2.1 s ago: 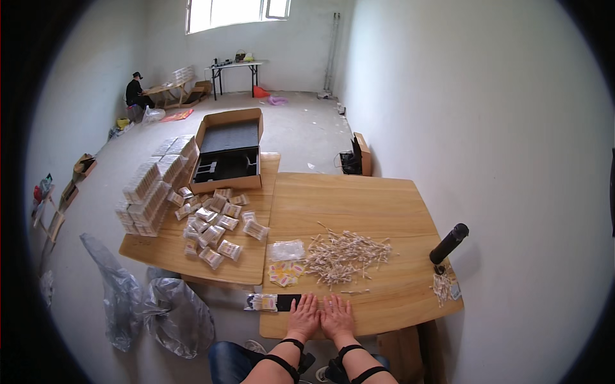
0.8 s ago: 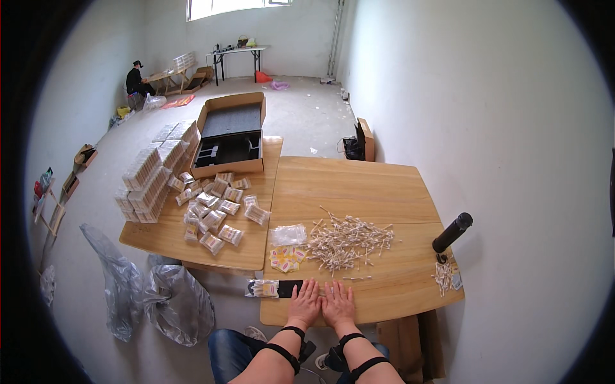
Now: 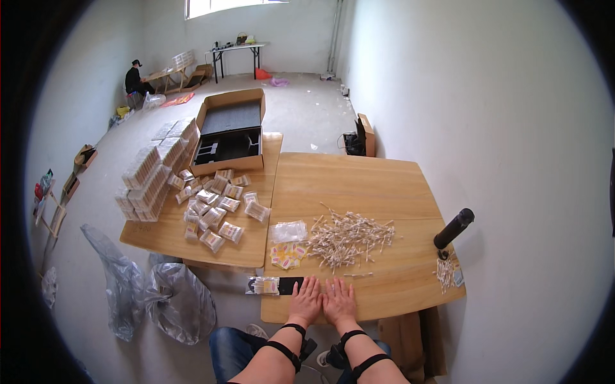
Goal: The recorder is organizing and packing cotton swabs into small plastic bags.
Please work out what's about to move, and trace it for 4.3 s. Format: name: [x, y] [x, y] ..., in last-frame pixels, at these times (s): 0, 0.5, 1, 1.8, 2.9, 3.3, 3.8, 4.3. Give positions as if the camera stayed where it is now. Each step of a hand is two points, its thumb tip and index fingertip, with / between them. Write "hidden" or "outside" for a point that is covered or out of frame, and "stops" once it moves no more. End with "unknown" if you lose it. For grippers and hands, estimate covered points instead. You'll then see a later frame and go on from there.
clear plastic bag of cotton swabs with yellow label: [262, 285] [262, 285] [262, 285] [262, 285] [273, 287] stops
row of wooden cotton swabs: hidden hidden hidden hidden [329, 294] [331, 294] [293, 286] [287, 286]

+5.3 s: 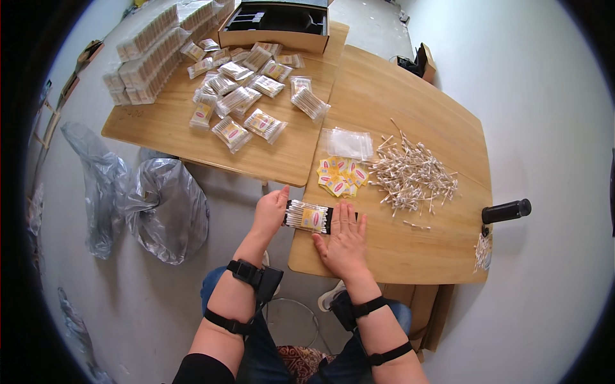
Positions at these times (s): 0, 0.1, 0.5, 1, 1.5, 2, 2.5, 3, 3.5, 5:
row of wooden cotton swabs: hidden hidden hidden [366, 227] [368, 234] [370, 234] stops
left hand: [285, 185]/[285, 206] [289, 186]/[285, 206] [279, 183]/[275, 197] [348, 212]/[352, 201] [357, 235]/[358, 229] [359, 231]/[359, 228] [360, 226]/[363, 217] [360, 231]/[361, 226] [359, 229]/[360, 225] [358, 222]/[364, 204]
right hand: [313, 234]/[339, 205] [307, 233]/[334, 204] [352, 228]/[376, 205] [370, 232]/[383, 213] [383, 222]/[389, 220] [390, 222]/[395, 219] [386, 227]/[391, 223] [382, 228]/[385, 225] [384, 227]/[387, 226] [387, 227]/[388, 219]

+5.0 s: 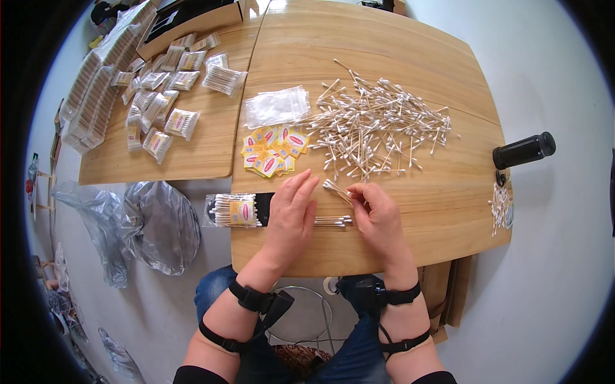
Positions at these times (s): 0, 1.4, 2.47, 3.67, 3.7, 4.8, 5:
left hand: [312, 202]/[313, 178] [318, 208]/[314, 204] [316, 199]/[308, 199] [317, 201]/[319, 189] [318, 202]/[319, 189] [325, 208]/[323, 201] [324, 208]/[321, 204]
right hand: [354, 200]/[351, 191] [351, 198]/[351, 197] [356, 201]/[353, 195] [383, 207]/[382, 202] [380, 208]/[379, 204] [344, 196]/[345, 182] [353, 192]/[351, 183]

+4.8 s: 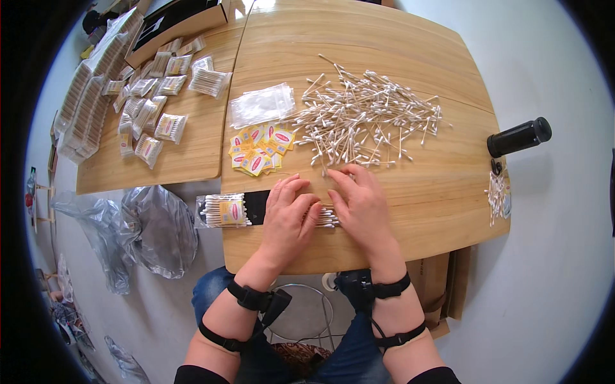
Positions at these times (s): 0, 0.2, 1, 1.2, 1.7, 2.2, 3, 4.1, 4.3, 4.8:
left hand: [317, 203]/[315, 196] [316, 204]/[313, 200] [318, 210]/[313, 206] [316, 207]/[311, 203] [312, 200]/[311, 196] [315, 210]/[312, 200] [311, 215]/[309, 184] [324, 246]/[323, 206] [324, 240]/[324, 200] [313, 229]/[309, 193]
right hand: [336, 191]/[336, 177] [344, 187]/[342, 177] [359, 187]/[361, 185] [365, 186]/[366, 181] [388, 181]/[387, 174] [347, 208]/[342, 200] [319, 216]/[322, 190] [356, 201]/[347, 188] [349, 204]/[346, 188] [321, 236]/[325, 197]

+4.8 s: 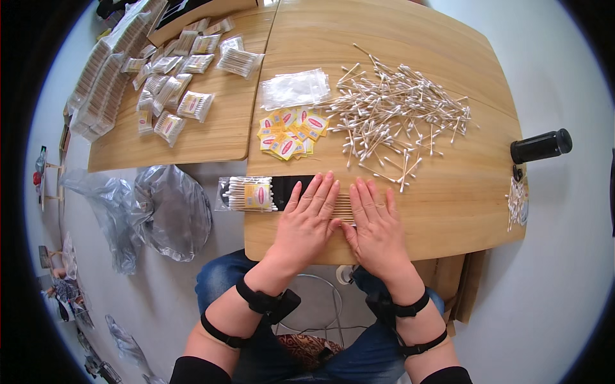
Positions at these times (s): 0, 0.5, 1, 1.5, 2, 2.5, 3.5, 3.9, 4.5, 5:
clear plastic bag of cotton swabs with yellow label: [246, 194] [255, 193] [251, 193] [253, 194] [253, 192] [258, 194] [297, 201] [320, 182] [326, 184] [338, 184]
row of wooden cotton swabs: [342, 207] [328, 203] [298, 194] [281, 192] [281, 194] [271, 194] hidden hidden hidden hidden
left hand: [337, 219]/[336, 182] [248, 176]/[242, 171] [234, 177]/[240, 180] [233, 178]/[239, 179] [232, 208]/[246, 171] [250, 195]/[254, 165] [324, 206]/[330, 180] [338, 191]/[345, 169] [346, 199]/[354, 162] [352, 203]/[359, 191]
right hand: [345, 227]/[352, 187] [334, 218]/[341, 182] [308, 211]/[311, 174] [282, 209]/[285, 173] [289, 222]/[309, 174] [260, 232]/[280, 175] [283, 231]/[285, 165] [313, 208]/[319, 151] [340, 191]/[334, 174] [351, 181]/[357, 178]

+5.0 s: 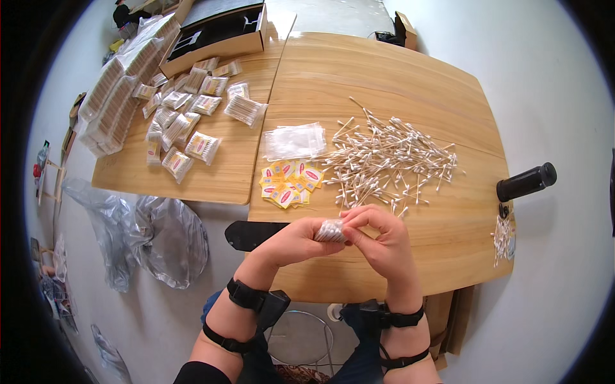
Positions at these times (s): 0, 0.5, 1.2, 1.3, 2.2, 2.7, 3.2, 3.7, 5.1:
clear plastic bag of cotton swabs with yellow label: [332, 231] [332, 220] [326, 212] [330, 217] [326, 212] [325, 217] [323, 215] [321, 214] [325, 222]
left hand: [344, 248]/[351, 237] [338, 223]/[340, 212] [334, 229]/[332, 204] [336, 231]/[336, 207] [322, 210]/[330, 200] [323, 219]/[328, 208] [319, 214]/[322, 210] [319, 210]/[315, 205] [320, 217]/[321, 215]
right hand: [344, 230]/[348, 227] [346, 221]/[350, 215] [333, 223]/[335, 206] [333, 227]/[336, 207] [325, 218]/[328, 205] [333, 219]/[335, 211] [325, 219]/[328, 214] [326, 213]/[328, 211] [335, 220]/[339, 217]

